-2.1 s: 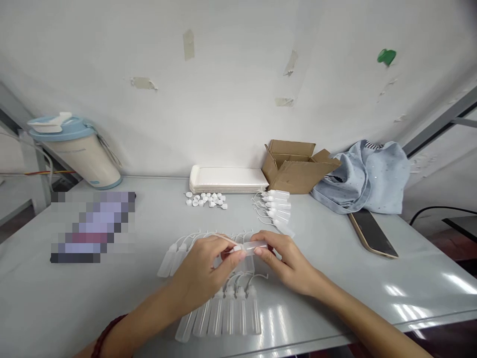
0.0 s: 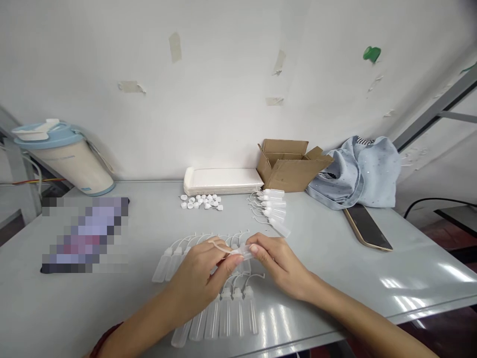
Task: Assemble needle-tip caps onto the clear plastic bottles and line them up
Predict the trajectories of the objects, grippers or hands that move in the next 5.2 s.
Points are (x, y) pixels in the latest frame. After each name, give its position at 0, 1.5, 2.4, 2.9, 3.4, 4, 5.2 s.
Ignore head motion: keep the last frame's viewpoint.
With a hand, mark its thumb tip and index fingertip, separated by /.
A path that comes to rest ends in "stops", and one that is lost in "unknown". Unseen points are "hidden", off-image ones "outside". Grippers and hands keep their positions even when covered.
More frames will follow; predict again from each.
clear plastic bottle with tether: (245, 253) (277, 225) (280, 228) stops
clear plastic bottle with tether: (245, 264) (245, 264) (245, 261) (245, 256) (246, 262) (245, 256) (244, 253)
white needle-tip cap: hidden hidden (200, 216) (221, 231) (232, 239) (231, 243) (231, 248)
left hand: (238, 252)/(223, 278) (202, 221)/(206, 223) (201, 216)/(206, 217) (225, 230)/(221, 228) (233, 237)/(233, 236) (233, 242)/(233, 241) (233, 248)/(238, 254)
right hand: (250, 245)/(247, 259) (265, 229)/(261, 228) (248, 256)/(253, 262) (249, 253)/(258, 259) (243, 260)/(245, 263) (243, 249)/(239, 261) (244, 241)/(242, 258)

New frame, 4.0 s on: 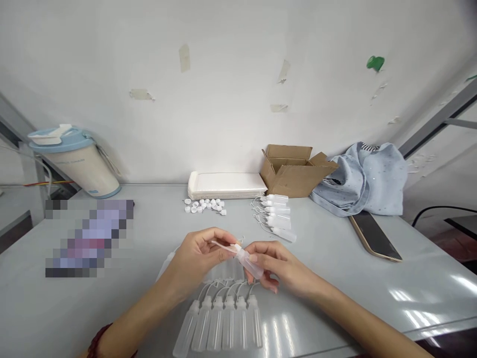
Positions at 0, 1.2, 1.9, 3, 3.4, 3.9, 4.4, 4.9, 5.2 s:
clear plastic bottle with tether: (250, 264) (250, 261) (252, 258) (247, 254) (250, 254) (251, 251) (252, 255) (283, 210) (283, 212)
white needle-tip cap: (236, 249) (235, 254) (242, 256) (238, 256) (239, 256) (240, 254) hidden hidden hidden
left hand: (238, 248)/(237, 247) (238, 255)/(242, 261) (243, 259)/(246, 267) (239, 257)/(233, 273) (237, 254)/(229, 279) (242, 256)/(239, 274) (243, 262)/(237, 275) (186, 211)/(190, 203) (190, 215)/(193, 212)
right hand: (248, 255)/(243, 268) (249, 247)/(246, 265) (251, 245)/(263, 263) (254, 246)/(252, 259) (255, 250)/(246, 252) (258, 244)/(251, 254) (256, 244)/(253, 255) (282, 212)/(278, 208) (285, 212)/(282, 210)

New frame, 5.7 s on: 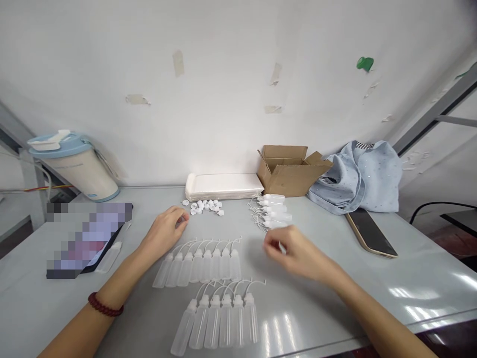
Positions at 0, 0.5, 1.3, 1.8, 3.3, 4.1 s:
clear plastic bottle with tether: (250, 319) (256, 305) (247, 274) (249, 269) stops
white needle-tip cap: hidden (191, 220) (230, 252) (233, 263) (238, 263) (237, 263)
left hand: (187, 219)/(188, 223) (195, 222)/(197, 217) (233, 254)/(234, 251) (233, 260)/(235, 263) (232, 262)/(245, 265) (238, 267)/(246, 271)
right hand: (271, 249)/(274, 259) (258, 308)/(281, 310) (249, 281)/(256, 290) (248, 278)/(246, 280) (249, 252)/(248, 283) (247, 250)/(252, 289)

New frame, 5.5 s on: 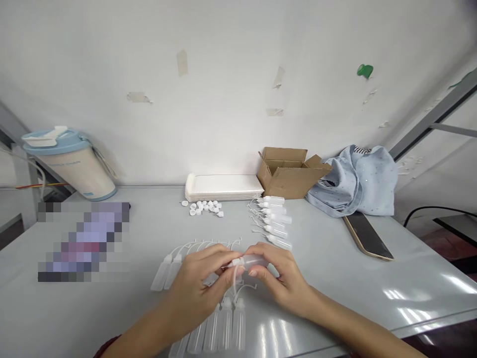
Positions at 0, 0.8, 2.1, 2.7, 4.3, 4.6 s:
clear plastic bottle with tether: (252, 262) (251, 260) (251, 267) (250, 278) (280, 234) (281, 235)
white needle-tip cap: (237, 263) (237, 262) (238, 269) (241, 280) hidden hidden
left hand: (236, 266)/(247, 266) (240, 267)/(242, 278) (239, 271)/(223, 298) (242, 284)/(234, 296) unknown
right hand: (250, 266)/(242, 263) (251, 262)/(243, 261) (253, 271)/(245, 270) (248, 266)/(269, 284) (272, 229)/(276, 229) (261, 241)/(260, 240)

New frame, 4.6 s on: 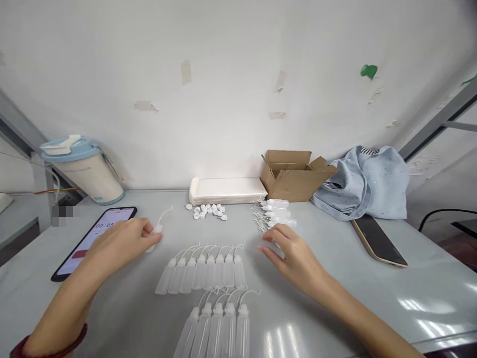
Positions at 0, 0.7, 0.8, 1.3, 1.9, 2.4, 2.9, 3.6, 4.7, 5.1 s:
clear plastic bottle with tether: hidden (256, 252) (263, 246) (264, 242) (249, 261) (247, 261) (251, 263) (249, 268) (255, 267) (253, 271)
white needle-tip cap: hidden hidden hidden (238, 235) (236, 257) (239, 263) (241, 262) (240, 268) stops
right hand: (265, 245)/(264, 244) (255, 261)/(244, 240) (258, 253)/(251, 233) (260, 248)/(256, 233) (253, 266)/(240, 252) (261, 263)/(242, 256) (252, 267)/(239, 258) (255, 271)/(239, 262) (251, 270)/(245, 263) (254, 276)/(245, 268)

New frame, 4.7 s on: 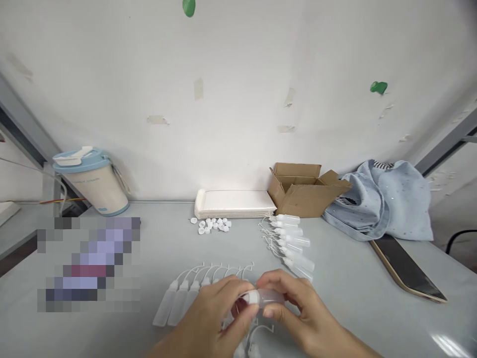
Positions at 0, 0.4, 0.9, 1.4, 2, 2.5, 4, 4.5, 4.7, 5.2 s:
clear plastic bottle with tether: (267, 297) (265, 303) (268, 300) (266, 300) (265, 302) (269, 275) (297, 278) stops
clear plastic bottle with tether: (254, 353) (254, 353) (254, 353) (254, 353) (254, 353) (254, 353) outside (274, 329) (271, 306) (262, 305)
white needle-tip cap: (253, 297) (251, 301) (252, 299) (252, 299) (251, 299) (258, 273) (285, 269) stops
white needle-tip cap: hidden hidden hidden hidden hidden hidden (215, 251) (226, 268) (242, 285) (248, 290)
left hand: (251, 304)/(256, 309) (256, 301)/(246, 335) (253, 294)/(246, 329) (253, 299)/(249, 331) (254, 294)/(244, 334) (239, 278)/(240, 286) (222, 250)/(215, 255) (236, 270)/(228, 273) (248, 286)/(247, 288) (249, 292)/(259, 285)
right hand: (263, 302)/(256, 292) (268, 312)/(257, 300) (264, 310)/(261, 295) (269, 300)/(258, 308) (267, 309)/(252, 303) (274, 274)/(264, 279) outside (267, 322)/(296, 352) (266, 308)/(286, 333) (259, 316)/(260, 328)

